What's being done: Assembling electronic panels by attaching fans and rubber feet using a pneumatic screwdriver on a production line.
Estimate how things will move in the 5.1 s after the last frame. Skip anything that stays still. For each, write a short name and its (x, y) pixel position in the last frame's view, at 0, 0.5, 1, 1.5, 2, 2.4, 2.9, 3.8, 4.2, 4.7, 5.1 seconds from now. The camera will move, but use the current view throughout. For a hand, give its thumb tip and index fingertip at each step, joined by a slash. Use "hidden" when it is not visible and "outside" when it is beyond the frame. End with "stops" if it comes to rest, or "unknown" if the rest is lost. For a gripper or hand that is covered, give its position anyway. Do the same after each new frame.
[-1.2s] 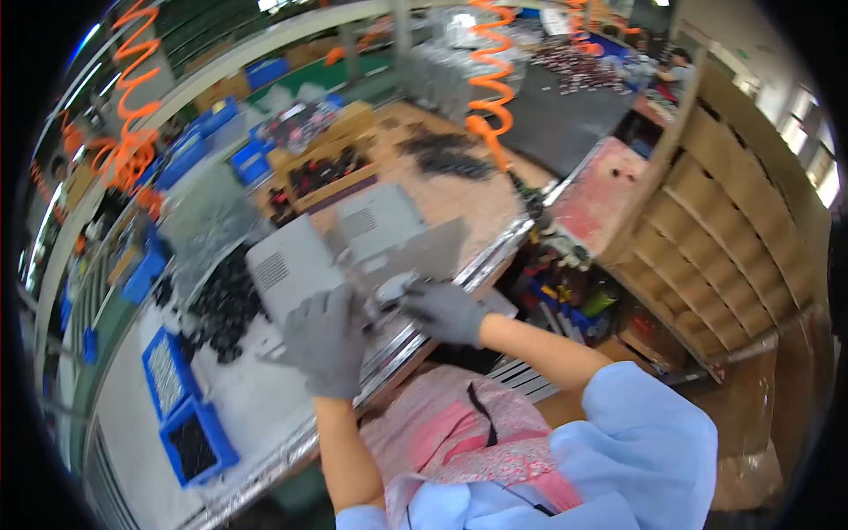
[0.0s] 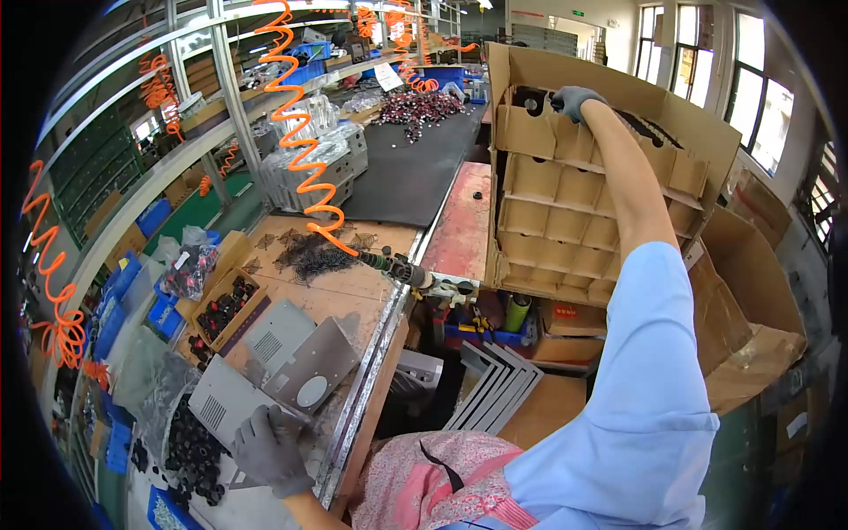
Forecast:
gray bent metal panel: (238, 411) (238, 411) (238, 411) (238, 411) (238, 411) (238, 411) (238, 411) (238, 411) (249, 419) (248, 440) (239, 439)
gray bent metal panel: (299, 355) (299, 355) (299, 355) (299, 355) (299, 355) (299, 355) (299, 355) (299, 355) (291, 358) (270, 377) (274, 375)
black square cooling fan: (562, 101) (504, 56) (360, 388) (350, 389) (315, 318) (318, 368) (289, 412) (289, 412) (307, 392) stops
black square cooling fan: hidden (498, 81) (350, 409) (327, 420) (318, 464) (294, 488) (285, 470) (269, 469) (276, 462) (277, 477) (268, 481)
left hand: (273, 415)/(265, 413) (273, 420)/(260, 413) (306, 416)/(342, 379) (339, 421)/(326, 396) (288, 472)/(315, 446) (265, 502)/(286, 466) (260, 494)/(266, 454) (254, 494)/(233, 487) (293, 471)/(268, 455) (298, 478)/(278, 472) (293, 480)/(269, 475)
right hand: (570, 116)/(559, 103) (506, 89)/(513, 61) (358, 400)/(321, 382) (373, 388)/(342, 388) (319, 327)/(303, 327) (314, 345)/(301, 350) (322, 467)/(292, 477) (253, 419)/(241, 415) (316, 370)/(303, 358) (307, 363)/(298, 366) (324, 327)/(293, 317)

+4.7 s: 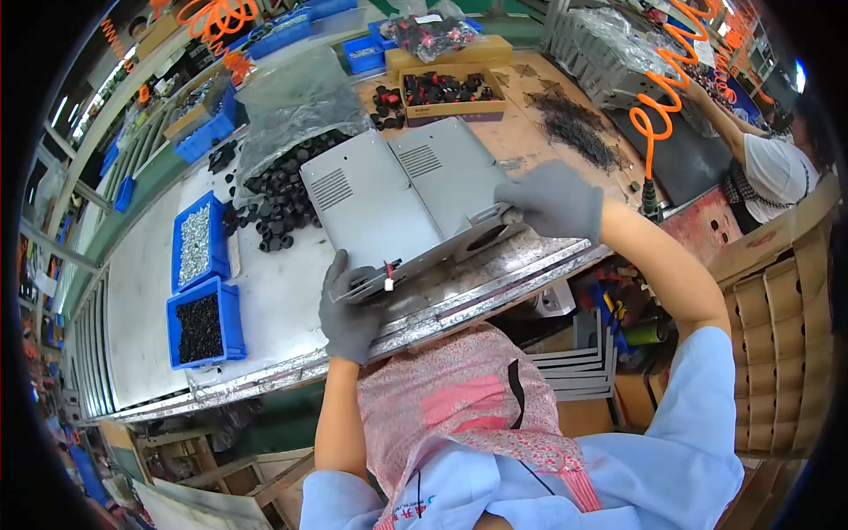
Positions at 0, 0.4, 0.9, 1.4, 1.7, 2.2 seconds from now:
black square cooling fan: (370, 281) (354, 277) (352, 278) (358, 277) (374, 275) (374, 275)
round wire fan guards: hidden (601, 149) (594, 155) (580, 175) (577, 206) (576, 212)
left hand: (382, 292)/(371, 273) (374, 290)/(355, 266) (375, 293)/(357, 274) (373, 289)/(347, 256) (353, 313)/(321, 295) (462, 321)/(458, 309)
right hand: (520, 212)/(509, 206) (565, 198)/(554, 163) (586, 161)/(604, 153) (571, 188)/(594, 173) (567, 231)/(591, 197) (566, 235)/(588, 199)

